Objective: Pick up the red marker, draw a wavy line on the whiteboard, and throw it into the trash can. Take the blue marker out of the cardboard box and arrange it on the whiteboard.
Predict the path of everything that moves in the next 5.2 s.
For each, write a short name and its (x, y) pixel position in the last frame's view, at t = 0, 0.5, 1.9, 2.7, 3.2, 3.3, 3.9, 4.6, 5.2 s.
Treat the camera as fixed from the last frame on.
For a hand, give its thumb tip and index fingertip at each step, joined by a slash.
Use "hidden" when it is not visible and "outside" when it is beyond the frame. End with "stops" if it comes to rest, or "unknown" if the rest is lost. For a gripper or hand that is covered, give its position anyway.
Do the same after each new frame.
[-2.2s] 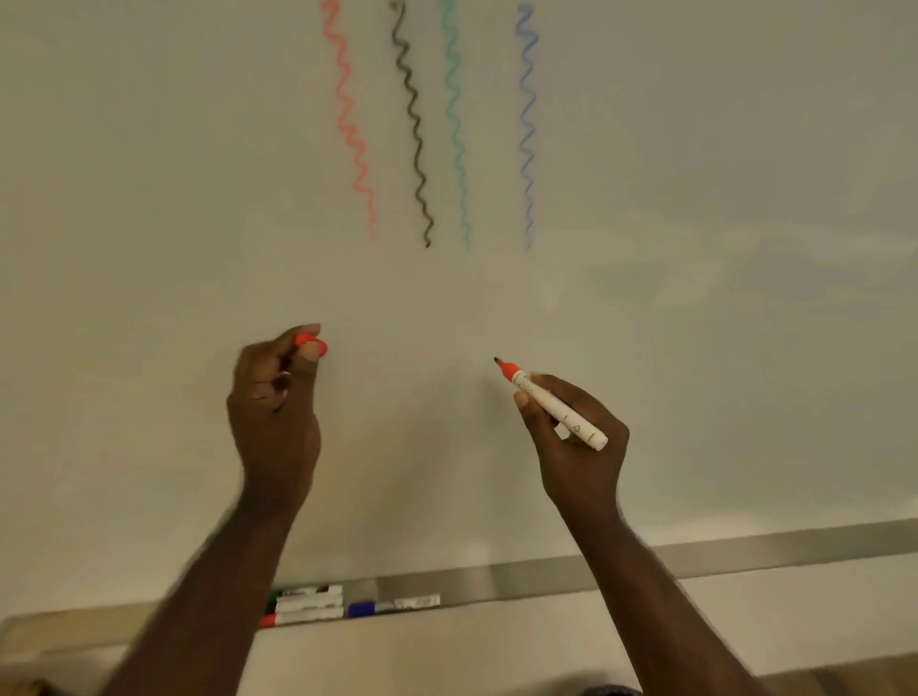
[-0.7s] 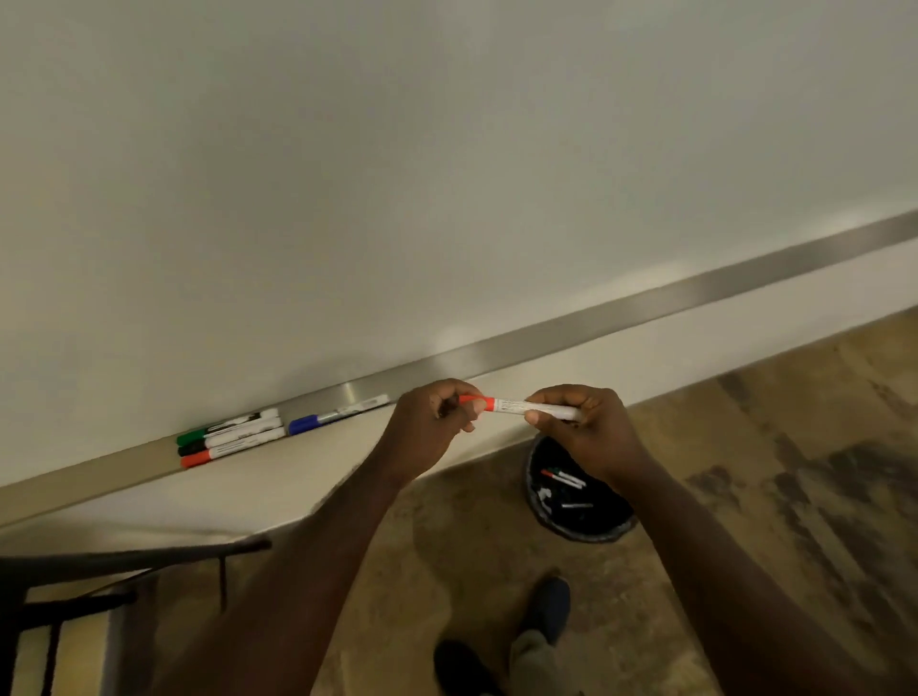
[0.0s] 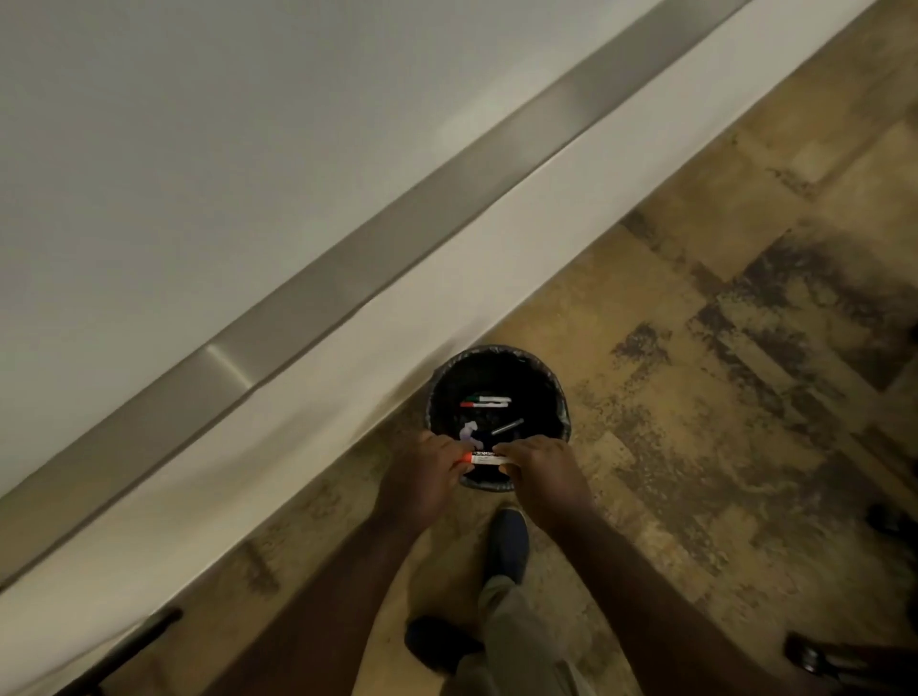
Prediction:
red marker with white barrel: (488, 459) (502, 414) hidden hidden hidden hidden hidden hidden hidden
left hand: (469, 459)/(478, 445) (484, 420)/(477, 394) outside unknown
right hand: (506, 464)/(493, 441) (520, 434)/(517, 408) outside unknown

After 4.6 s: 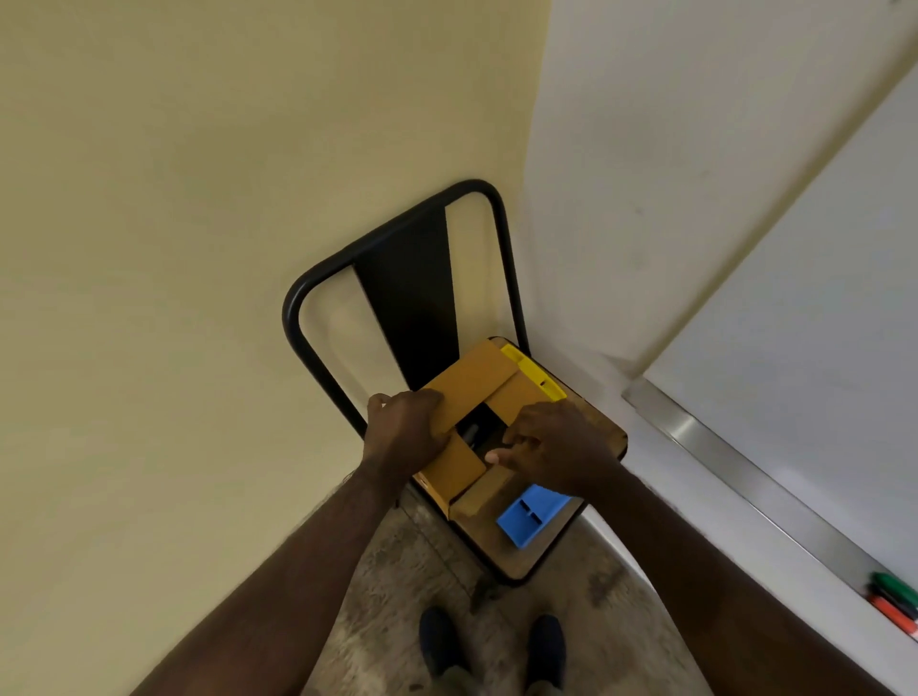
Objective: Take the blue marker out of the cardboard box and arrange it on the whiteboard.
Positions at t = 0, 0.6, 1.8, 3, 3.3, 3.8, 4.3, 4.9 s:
left hand: (450, 427)/(440, 407) (390, 394)/(398, 368) (425, 415)/(421, 400) (412, 469)/(412, 391) (412, 470)/(418, 413) (412, 472)/(416, 421) (414, 473)/(412, 394) (412, 476)/(410, 403)
right hand: (492, 453)/(511, 451) (514, 465)/(511, 448) (555, 363)/(554, 376) (556, 361)/(552, 343) (549, 372)/(556, 377) (521, 372)/(532, 361) (449, 409)/(502, 400) (446, 426)/(485, 422)

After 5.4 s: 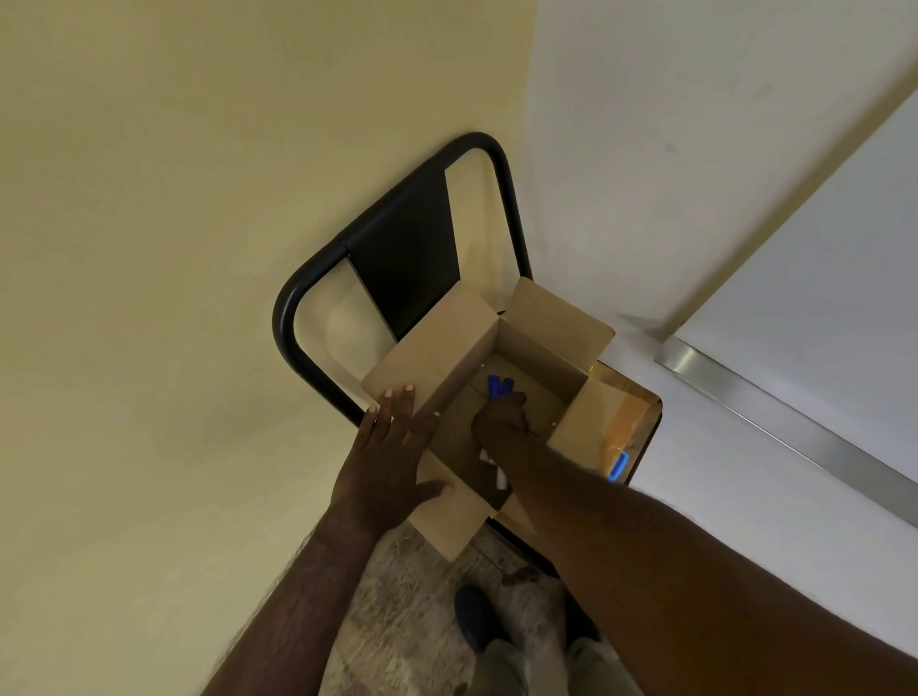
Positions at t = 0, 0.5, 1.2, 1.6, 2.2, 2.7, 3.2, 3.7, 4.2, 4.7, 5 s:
brown cardboard box: (495, 413) (488, 413) (466, 379) stops
bunch of blue markers: (496, 428) (520, 392) outside outside outside outside outside outside outside outside outside
left hand: (451, 479)/(434, 400) (450, 479)/(433, 395) (860, 523)/(852, 530) outside outside outside outside outside outside outside outside
right hand: (489, 410)/(508, 398) (505, 380)/(503, 373) outside outside outside outside outside outside outside outside outside

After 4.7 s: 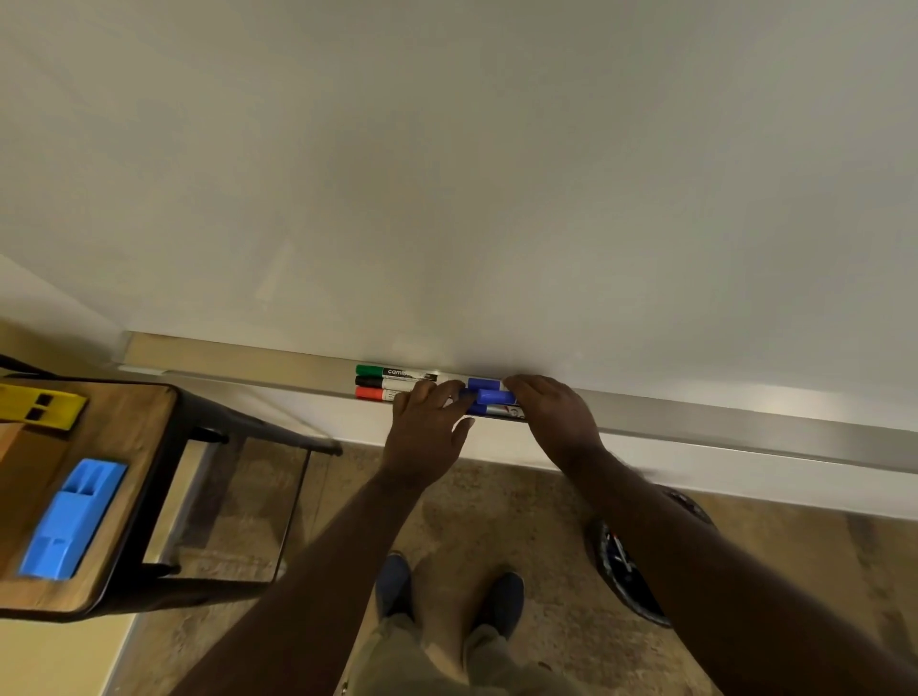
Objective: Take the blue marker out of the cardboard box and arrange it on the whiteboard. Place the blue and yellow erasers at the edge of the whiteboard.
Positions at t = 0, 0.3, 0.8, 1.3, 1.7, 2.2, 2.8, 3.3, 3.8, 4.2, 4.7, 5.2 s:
bunch of blue markers: (509, 397) (506, 396) (509, 398) (519, 397) (540, 400) (534, 405) (512, 395) stops
left hand: (465, 429)/(464, 401) (455, 419)/(452, 393) (465, 416)/(459, 383) (468, 412)/(460, 381) (468, 413)/(461, 382) (471, 420)/(455, 383) (487, 432)/(473, 383) (487, 435)/(469, 383) (461, 431)/(440, 379) (316, 445)/(289, 400) (98, 529)/(81, 493) (35, 572)/(5, 545)
right hand: (516, 423)/(511, 387) (512, 420)/(506, 388) (509, 416)/(503, 387) (535, 405)/(547, 396) (599, 419)/(599, 407) (599, 431)/(593, 418) (551, 430)/(563, 398) (538, 433)/(554, 394) (508, 429)/(511, 393) (357, 448)/(354, 405) (151, 495)/(153, 459) (67, 514)/(59, 481)

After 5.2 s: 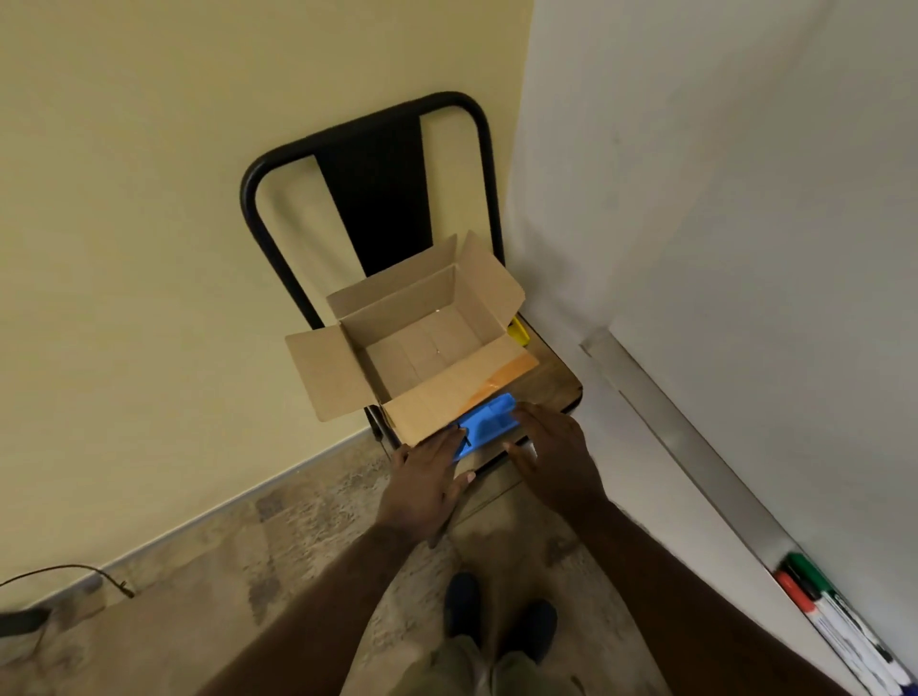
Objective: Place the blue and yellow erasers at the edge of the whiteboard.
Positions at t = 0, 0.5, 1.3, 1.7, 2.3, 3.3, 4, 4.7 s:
blue eraser: (485, 425) (475, 431) (562, 467) (709, 530) outside outside outside outside
left hand: (471, 468)/(463, 426) (464, 464)/(456, 423) (543, 479)/(553, 444) (696, 539)/(702, 495) outside outside outside outside
right hand: (508, 444)/(514, 412) (502, 453)/(487, 405) (586, 490)/(590, 451) (719, 570)/(751, 519) outside outside outside outside

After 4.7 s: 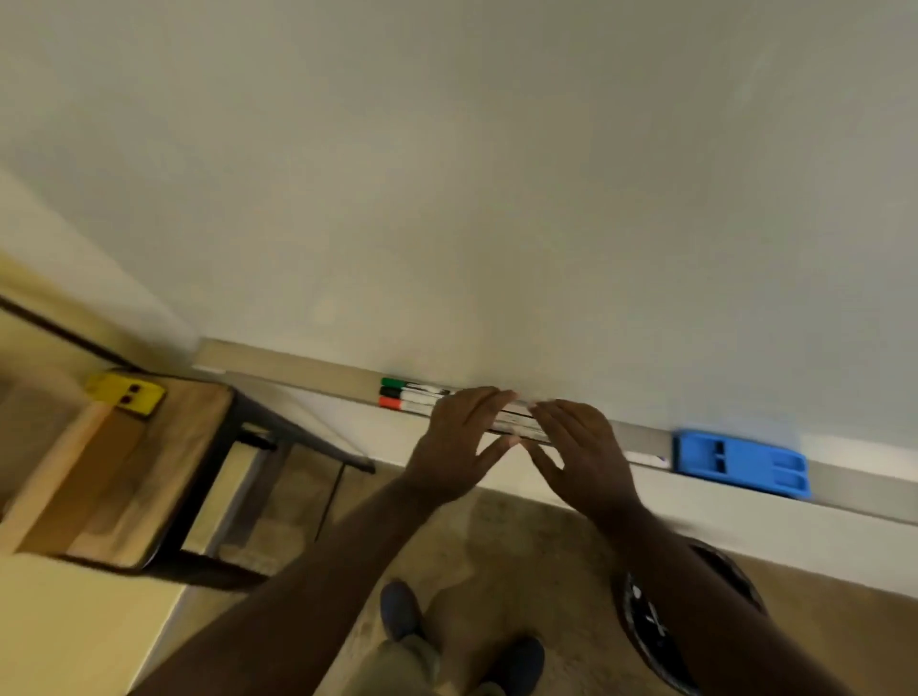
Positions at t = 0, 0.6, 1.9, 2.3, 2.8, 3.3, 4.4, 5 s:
yellow eraser: (126, 392) (126, 392) (123, 390) (124, 394) (129, 377) (188, 406) (317, 372) (322, 376)
left hand: (504, 432)/(496, 392) (214, 416)/(208, 392) (162, 494)/(147, 461) (161, 493)/(145, 462) (161, 491)/(145, 459) (177, 462)/(171, 437) (303, 398)/(297, 350) (309, 396)/(306, 357)
right hand: (519, 442)/(525, 409) (249, 420)/(251, 390) (111, 403)/(120, 382) (107, 402)/(115, 380) (132, 395)/(145, 371) (202, 426)/(199, 394) (334, 397)/(329, 370) (342, 413)/(333, 386)

